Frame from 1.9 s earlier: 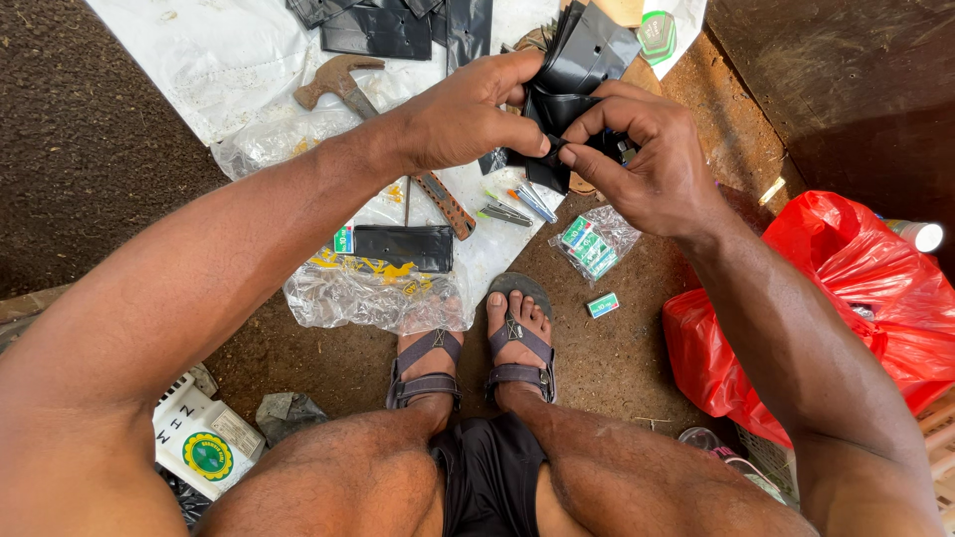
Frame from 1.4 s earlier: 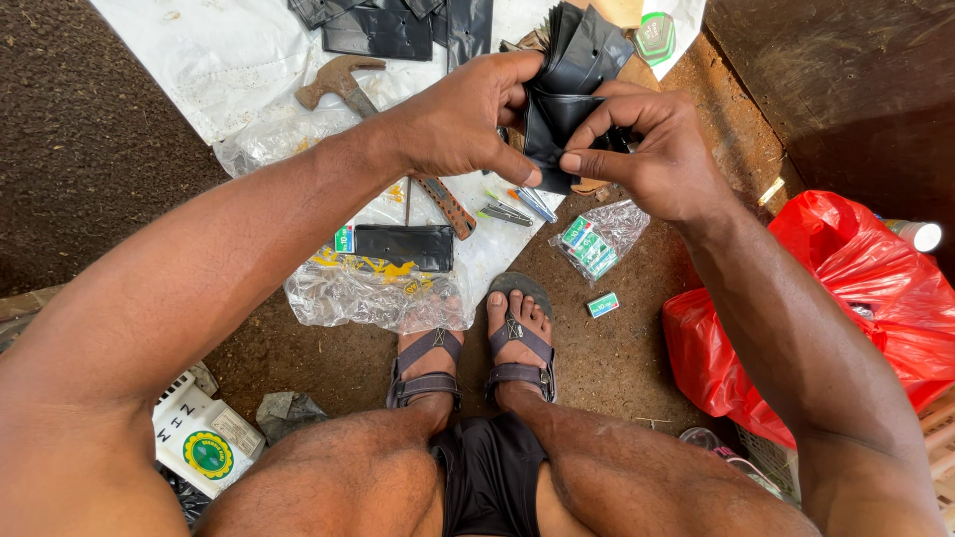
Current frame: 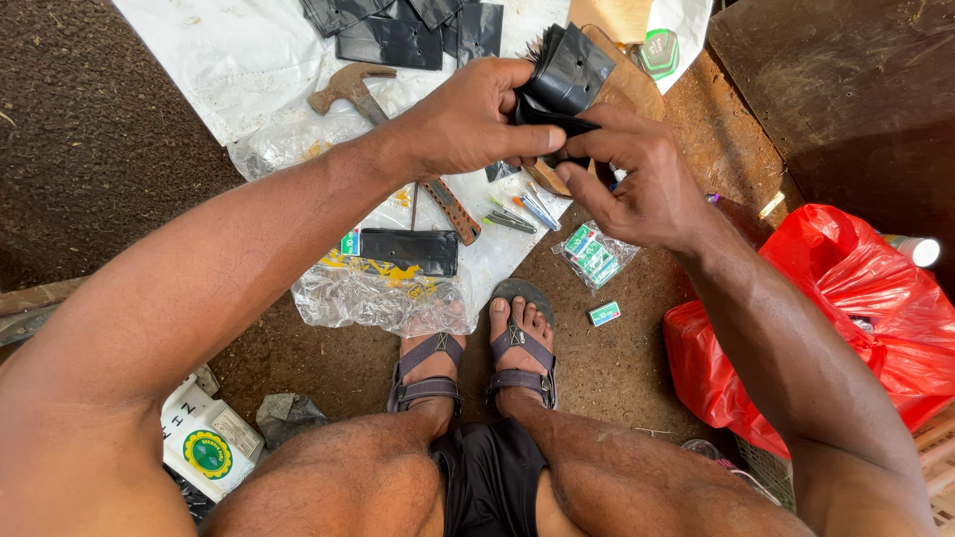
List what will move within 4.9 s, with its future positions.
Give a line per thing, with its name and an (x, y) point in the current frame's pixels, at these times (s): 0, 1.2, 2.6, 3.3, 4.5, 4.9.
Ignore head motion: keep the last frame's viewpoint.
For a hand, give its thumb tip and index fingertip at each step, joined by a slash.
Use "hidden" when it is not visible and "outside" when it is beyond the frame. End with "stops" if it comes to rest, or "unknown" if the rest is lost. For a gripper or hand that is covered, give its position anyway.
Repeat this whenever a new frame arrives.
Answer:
small blue and metal stapler: hidden (629, 126) hidden hidden (614, 143) (622, 125)
left hand: (554, 141)/(559, 114) (522, 169)/(560, 113) (532, 178)/(573, 111) (545, 182)/(574, 102) (540, 158)/(564, 93) (537, 161)/(567, 101)
right hand: (558, 177)/(562, 157) (583, 129)/(594, 119) (563, 179)/(567, 165) (567, 164)/(575, 157) (577, 149)/(586, 143) (587, 132)/(592, 130)

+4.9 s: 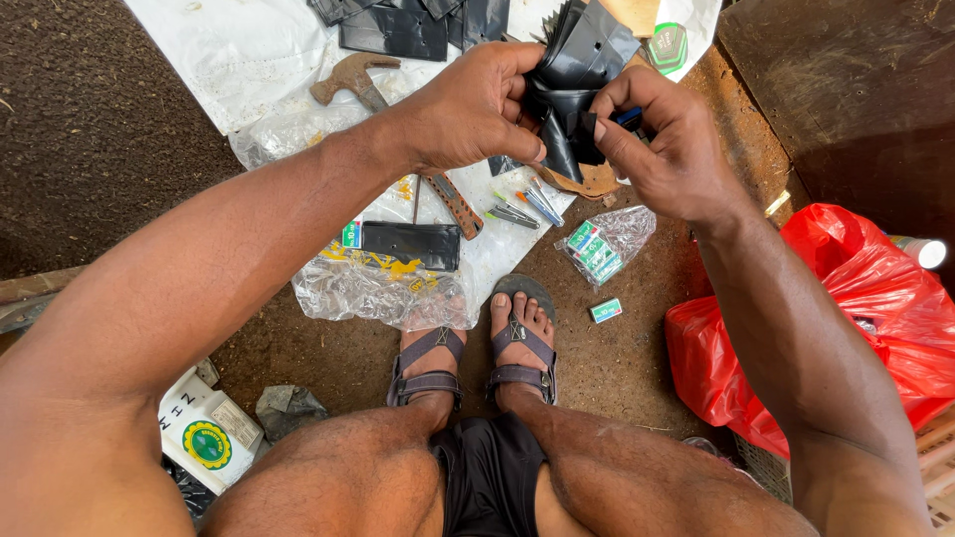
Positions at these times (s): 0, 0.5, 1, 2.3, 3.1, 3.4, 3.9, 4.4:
stack of black plastic bags: (573, 85) (573, 93) (562, 115) (571, 89) stops
small blue and metal stapler: (630, 121) (657, 94) hidden hidden (623, 128) (640, 116) (631, 126) (623, 135)
left hand: (542, 157)/(574, 95) (526, 167)/(575, 107) (560, 118)/(557, 138) (534, 174)/(572, 116) (534, 165)/(570, 99) (526, 166)/(566, 98) (543, 157)/(567, 97) (528, 161)/(559, 100)
right hand: (593, 128)/(599, 126) (623, 87)/(629, 67) (605, 67)/(613, 45) (549, 187)/(572, 175) (573, 150)/(590, 142) (596, 118)/(614, 101) (562, 172)/(572, 148) (576, 140)/(591, 139)

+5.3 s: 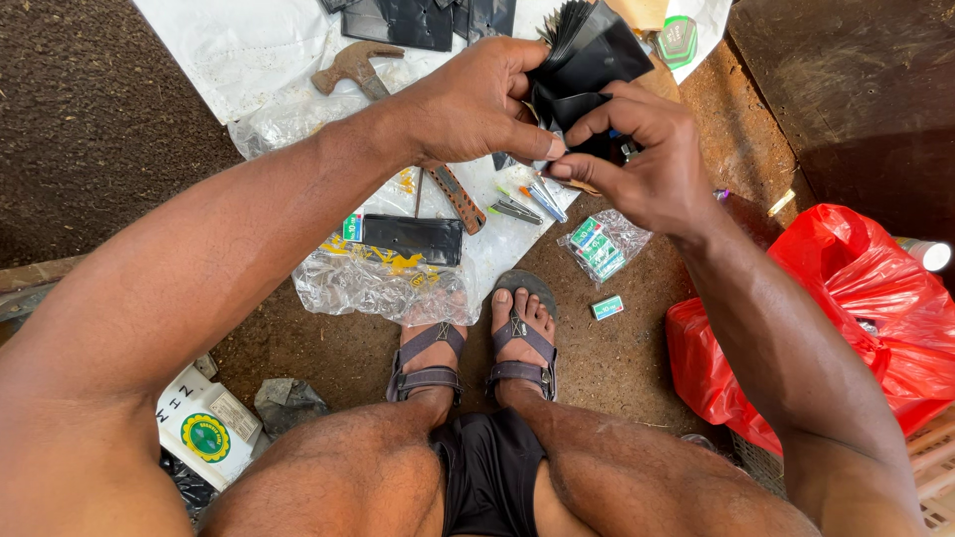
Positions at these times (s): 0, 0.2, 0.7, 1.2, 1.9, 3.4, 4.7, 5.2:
stack of black plastic bags: (579, 81) (578, 84) (578, 82) (577, 84) (577, 78) (574, 80) (565, 91) (587, 51)
small blue and metal stapler: (622, 142) (622, 141) (621, 140) (620, 142) (619, 145) (630, 121) (639, 118) (674, 139)
left hand: (556, 158)/(576, 97) (553, 171)/(580, 101) (550, 163)/(581, 91) (542, 157)/(570, 100) (553, 155)/(577, 92) (535, 160)/(568, 98) (544, 101)/(556, 104) (525, 66)/(529, 66)
right hand: (557, 175)/(575, 149) (568, 162)/(575, 154) (561, 166)/(577, 148) (592, 128)/(581, 125) (561, 182)/(578, 145) (579, 129)/(591, 127) (599, 112)/(601, 107) (665, 93)/(654, 71)

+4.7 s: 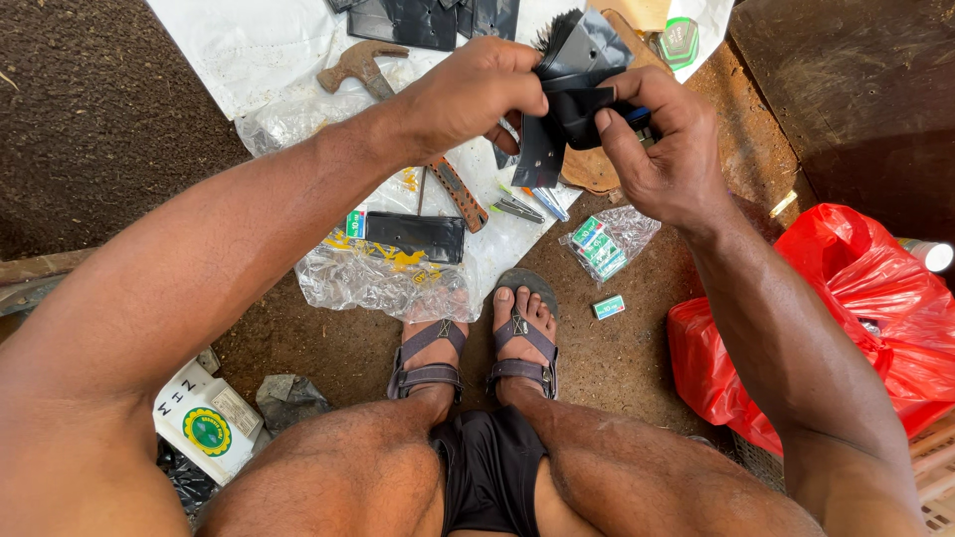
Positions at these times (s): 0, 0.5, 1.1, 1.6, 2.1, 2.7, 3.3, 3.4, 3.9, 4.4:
stack of black plastic bags: (567, 92) (589, 53) (554, 76) (529, 95) (530, 100) (533, 97) (529, 94) (529, 93) (524, 86) (511, 73)
small blue and metal stapler: (640, 119) (675, 139) hidden hidden hidden (595, 131) (601, 127) (598, 128) (594, 182) (583, 184)
left hand: (546, 102)/(558, 106) (527, 67)/(531, 68) (538, 65)/(572, 51) (529, 64)/(562, 38) (513, 71)/(545, 55) (515, 75)/(549, 50) (514, 74)/(541, 46) (515, 77)/(542, 48) (528, 95)/(539, 51) (521, 97)/(527, 24)
right hand: (601, 113)/(602, 108) (666, 95)/(654, 73) (564, 115)/(562, 109) (544, 135)/(537, 130) (551, 143)/(545, 130) (552, 131)/(560, 122) (541, 130)/(568, 123) (549, 127)/(563, 130) (566, 113)/(571, 121) (568, 179)/(556, 135)

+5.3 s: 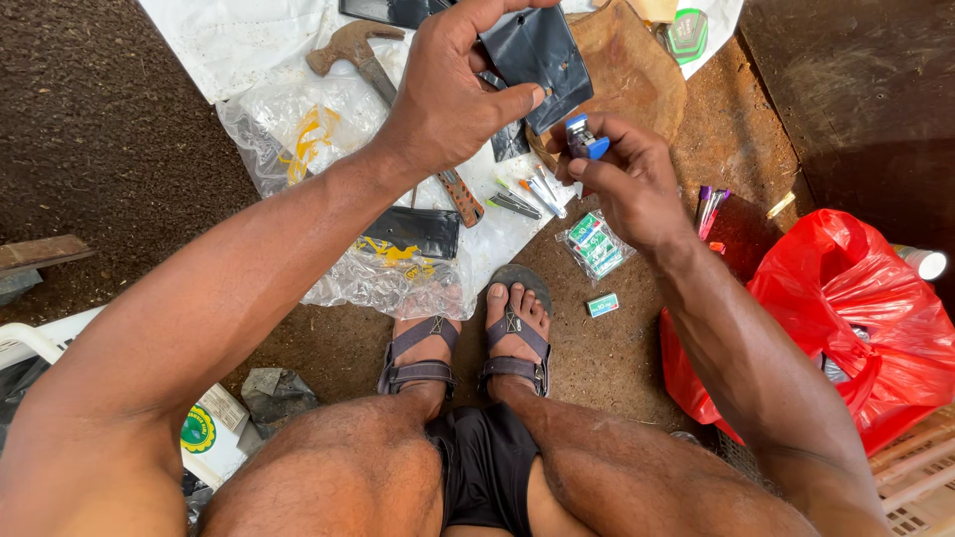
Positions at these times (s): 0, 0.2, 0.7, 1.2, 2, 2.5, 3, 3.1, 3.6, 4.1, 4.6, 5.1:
stack of black plastic bags: (537, 63) (543, 68) (550, 77) (559, 80) (562, 82) (555, 87) (554, 87) (555, 87) (564, 73) (565, 74) (566, 78) (564, 88)
small blue and metal stapler: (583, 148) (576, 162) (589, 160) (586, 160) (590, 155) (603, 152) (605, 147) (606, 148) (581, 166) (583, 160) (577, 161) (673, 123)
left hand: (537, 91)/(549, 10) (546, 95)/(555, 15) (550, 109)/(567, 23) (560, 115)/(585, 34) (560, 120)/(589, 36) (554, 120)/(579, 33) (557, 125)/(582, 37) (557, 125)/(580, 36) (564, 114)/(583, 23) (562, 111)/(584, 30) (564, 116)/(583, 36) (561, 125)/(584, 44)
right hand: (574, 170)/(561, 137) (588, 164)/(557, 142) (594, 152)/(575, 127) (593, 152)/(573, 124) (587, 148)/(579, 129) (613, 141)/(592, 121) (607, 135)/(597, 125) (613, 137)/(597, 125) (590, 156)/(567, 137) (584, 152)/(569, 135) (575, 152)/(566, 133) (608, 119)/(617, 123)

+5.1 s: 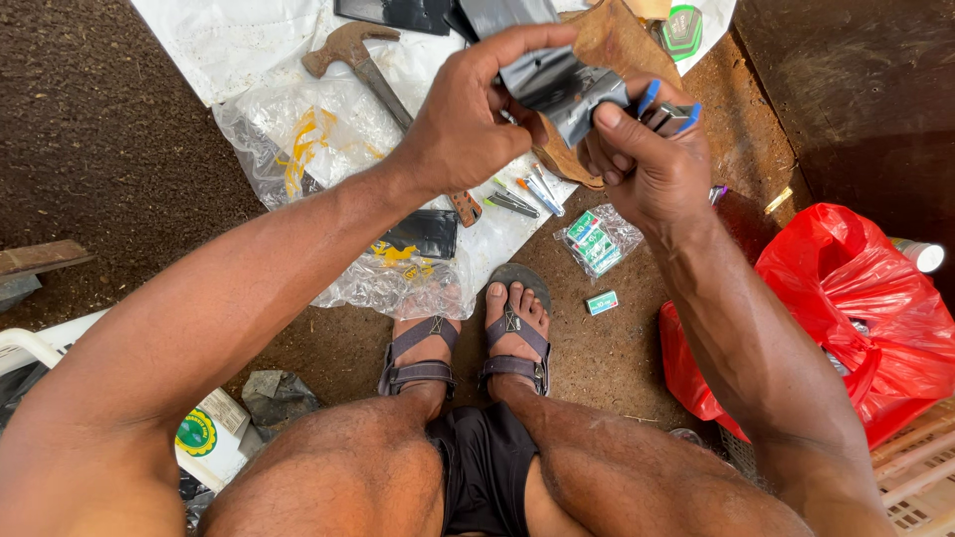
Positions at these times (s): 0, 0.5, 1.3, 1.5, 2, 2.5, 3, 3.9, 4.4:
stack of black plastic bags: (555, 82) (543, 85) (529, 67) (537, 75) (544, 85) (550, 88) (532, 89) (515, 168) (555, 103)
small blue and metal stapler: (666, 116) (646, 118) (572, 159) (569, 167) (574, 159) (577, 157) (592, 156) (570, 176) (597, 142)
left hand: (553, 120)/(575, 38) (540, 68)/(547, 86) (515, 35)/(534, 38) (531, 42)/(528, 72) (543, 57)/(533, 87) (550, 62)/(549, 82) (520, 47)/(526, 59) (512, 161)/(522, 165) (559, 97)/(563, 64)
right hand: (601, 113)/(609, 117) (579, 113)/(590, 126) (595, 145)/(562, 136) (587, 148)/(558, 139) (585, 143)/(557, 135) (581, 137)/(569, 139) (601, 145)/(590, 145) (559, 177)/(545, 155) (556, 141)/(566, 136)

